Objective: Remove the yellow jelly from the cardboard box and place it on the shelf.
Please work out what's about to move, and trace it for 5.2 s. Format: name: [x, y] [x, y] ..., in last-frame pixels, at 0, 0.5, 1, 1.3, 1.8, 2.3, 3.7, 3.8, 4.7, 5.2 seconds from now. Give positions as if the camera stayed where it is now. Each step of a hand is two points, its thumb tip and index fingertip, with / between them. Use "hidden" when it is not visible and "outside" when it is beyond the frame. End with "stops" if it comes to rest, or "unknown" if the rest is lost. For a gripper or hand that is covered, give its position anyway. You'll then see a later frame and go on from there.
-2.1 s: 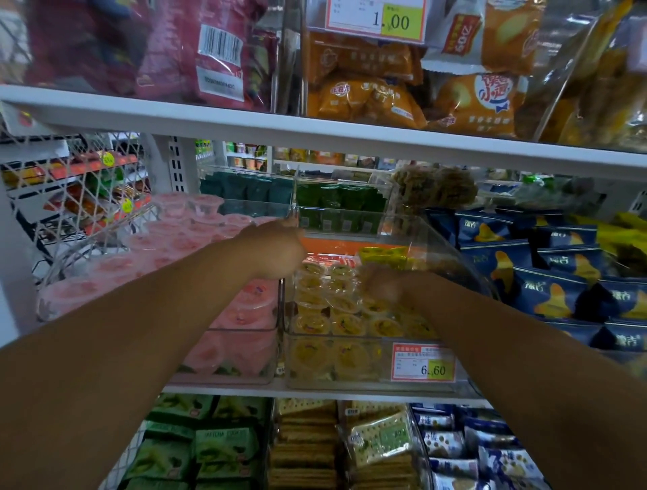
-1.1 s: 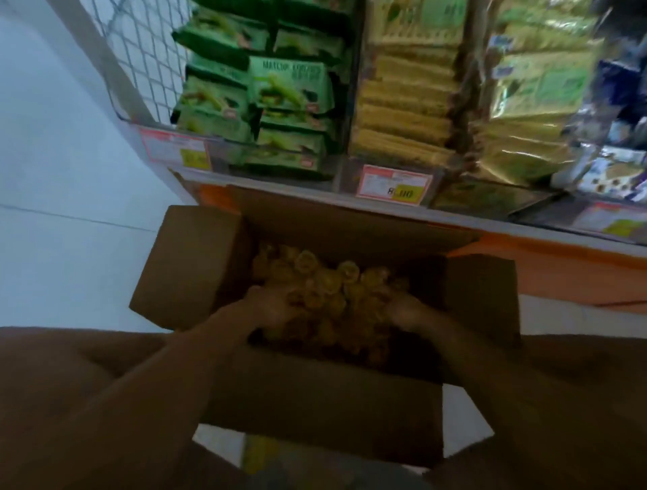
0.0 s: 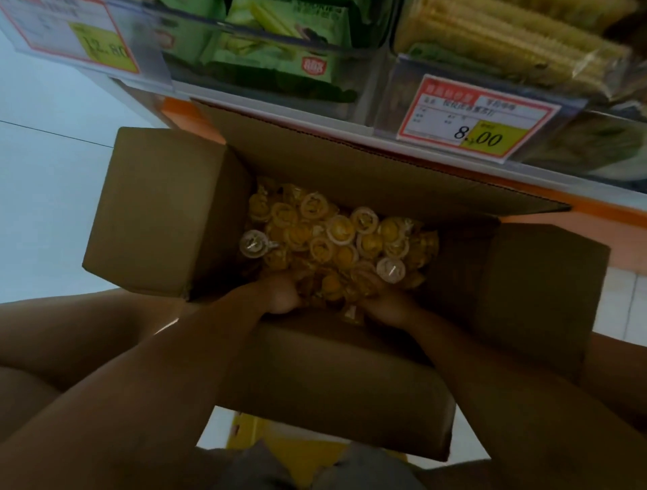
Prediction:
yellow jelly cup: hidden hidden hidden hidden [323, 288] [372, 274] hidden hidden hidden hidden
yellow jelly cups: hidden hidden hidden [357, 285] [369, 282] [423, 287] hidden hidden hidden hidden
left hand: [312, 303]/[318, 273] [355, 318]/[356, 292] [312, 283]/[316, 280] [318, 291]/[321, 280] [344, 291]/[339, 281] [371, 272]/[386, 263] unknown
right hand: [351, 296]/[356, 268] [351, 299]/[346, 285] [356, 271]/[358, 254] [352, 289]/[349, 270] [350, 278]/[362, 258] [404, 271]/[395, 251] unknown

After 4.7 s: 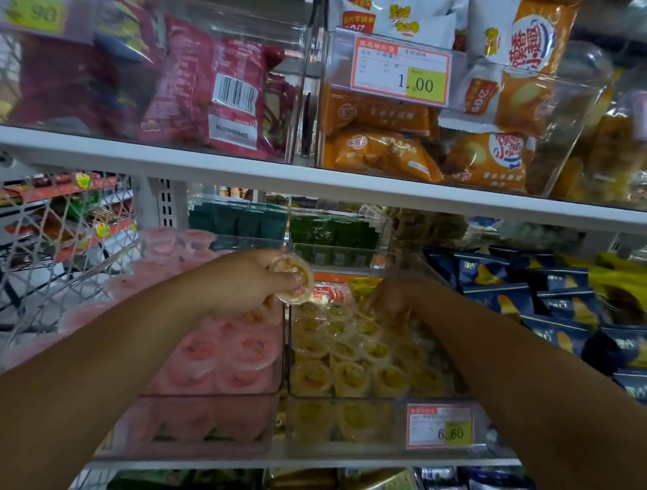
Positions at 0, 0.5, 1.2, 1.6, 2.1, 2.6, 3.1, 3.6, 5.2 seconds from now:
yellow jelly cup: [292, 279] [292, 279] [275, 303] [293, 304] [330, 313] [354, 366] hidden hidden hidden
yellow jelly cup: hidden hidden [232, 331] [252, 335] [278, 340] [256, 334] [345, 329] [404, 368] hidden
yellow jelly cups: [376, 311] [402, 300] [320, 372] [318, 369] hidden hidden hidden hidden hidden
left hand: [306, 276]/[304, 264] [305, 277]/[302, 260] [290, 305]/[289, 291] [304, 304]/[302, 287] [346, 321]/[325, 292] [321, 281]/[318, 285] [355, 293]/[369, 284] [383, 378]/[358, 393] outside
right hand: [378, 320]/[370, 310] [370, 276]/[373, 283] [313, 385]/[316, 383] [315, 383]/[307, 377] [343, 303]/[316, 303] [351, 385]/[354, 388] [379, 353]/[356, 316] [405, 376]/[407, 374] unknown

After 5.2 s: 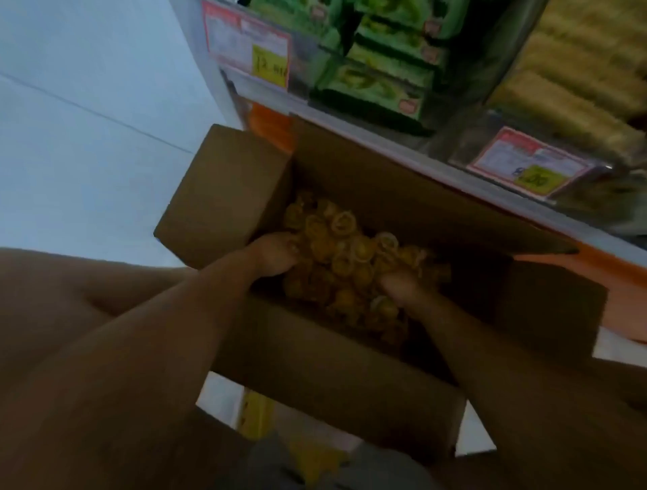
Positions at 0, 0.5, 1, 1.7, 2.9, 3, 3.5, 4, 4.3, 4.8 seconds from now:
yellow jelly cup: hidden hidden hidden hidden [387, 327] [392, 323] [422, 321] [446, 329] [453, 333] [471, 305]
yellow jelly cup: hidden hidden hidden hidden [361, 320] [366, 316] [391, 311] [408, 318] [417, 317] [422, 289]
yellow jelly cup: hidden hidden hidden [333, 284] [353, 292] [357, 291] hidden hidden hidden hidden
yellow jelly cup: hidden hidden hidden hidden [323, 304] [326, 303] [342, 301] [363, 321] [362, 325] [367, 323]

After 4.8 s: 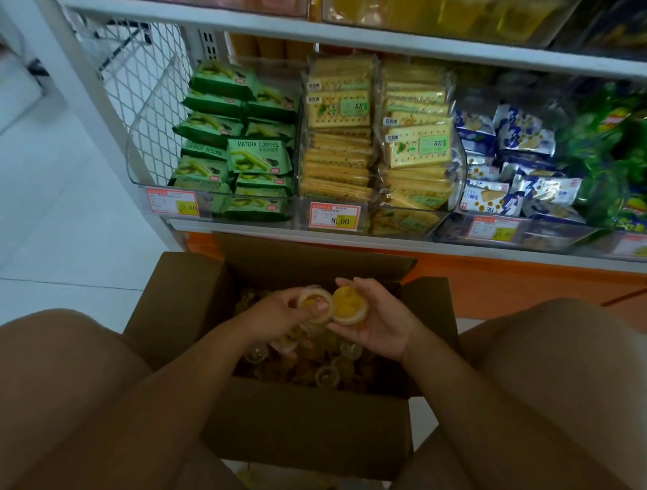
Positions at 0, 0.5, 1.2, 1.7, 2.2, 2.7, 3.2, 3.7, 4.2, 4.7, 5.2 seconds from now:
yellow jelly cup: [349, 304] [349, 296] outside outside outside hidden hidden hidden hidden hidden hidden
yellow jelly cup: [314, 304] [302, 278] outside hidden hidden hidden hidden hidden outside outside outside
yellow jelly cup: hidden [309, 299] outside outside outside outside outside outside outside outside outside
yellow jelly cup: [286, 340] [281, 325] outside outside outside outside outside outside outside outside outside
left hand: [326, 302]/[326, 295] [316, 271]/[316, 277] outside outside outside outside outside outside outside outside outside
right hand: [349, 281]/[332, 284] [337, 270]/[325, 260] outside outside outside outside outside outside outside outside outside

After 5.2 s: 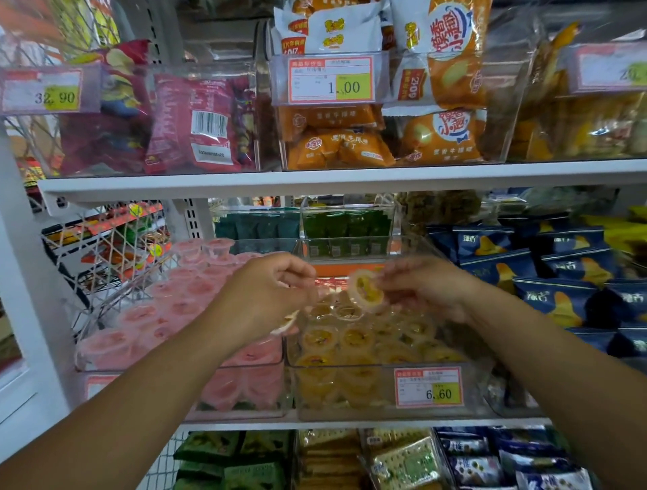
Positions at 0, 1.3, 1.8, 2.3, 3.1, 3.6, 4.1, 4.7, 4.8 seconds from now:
yellow jelly cup: [285, 322] [399, 307] [437, 316] [436, 334] hidden hidden hidden hidden hidden
left hand: [327, 289]/[321, 275] [408, 327]/[416, 227] [405, 342]/[409, 315] [400, 344]/[415, 340] outside outside outside outside outside
right hand: [377, 287]/[372, 288] [394, 280]/[386, 307] [430, 297]/[429, 302] [437, 324]/[421, 316] outside outside outside outside outside

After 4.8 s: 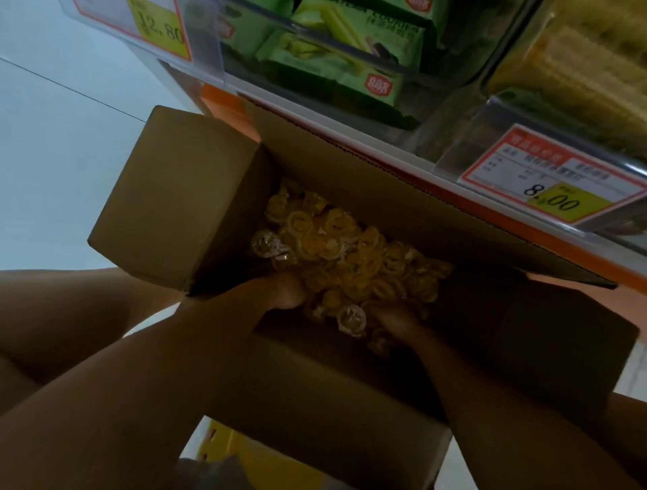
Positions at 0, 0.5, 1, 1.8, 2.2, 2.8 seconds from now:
yellow jelly cups: hidden hidden [347, 319] [390, 355] [414, 371] [418, 366]
yellow jelly cups: hidden hidden [325, 314] [341, 310] [367, 352] [362, 360]
left hand: [312, 290]/[314, 278] [311, 305]/[313, 294] [331, 327]/[334, 307] [360, 335]/[369, 307] [406, 400]/[401, 358] [421, 391]/[426, 360]
right hand: [368, 304]/[374, 283] [341, 320]/[342, 299] [336, 333]/[336, 311] [391, 318]/[365, 315] [425, 342]/[395, 340] [437, 341]/[400, 322]

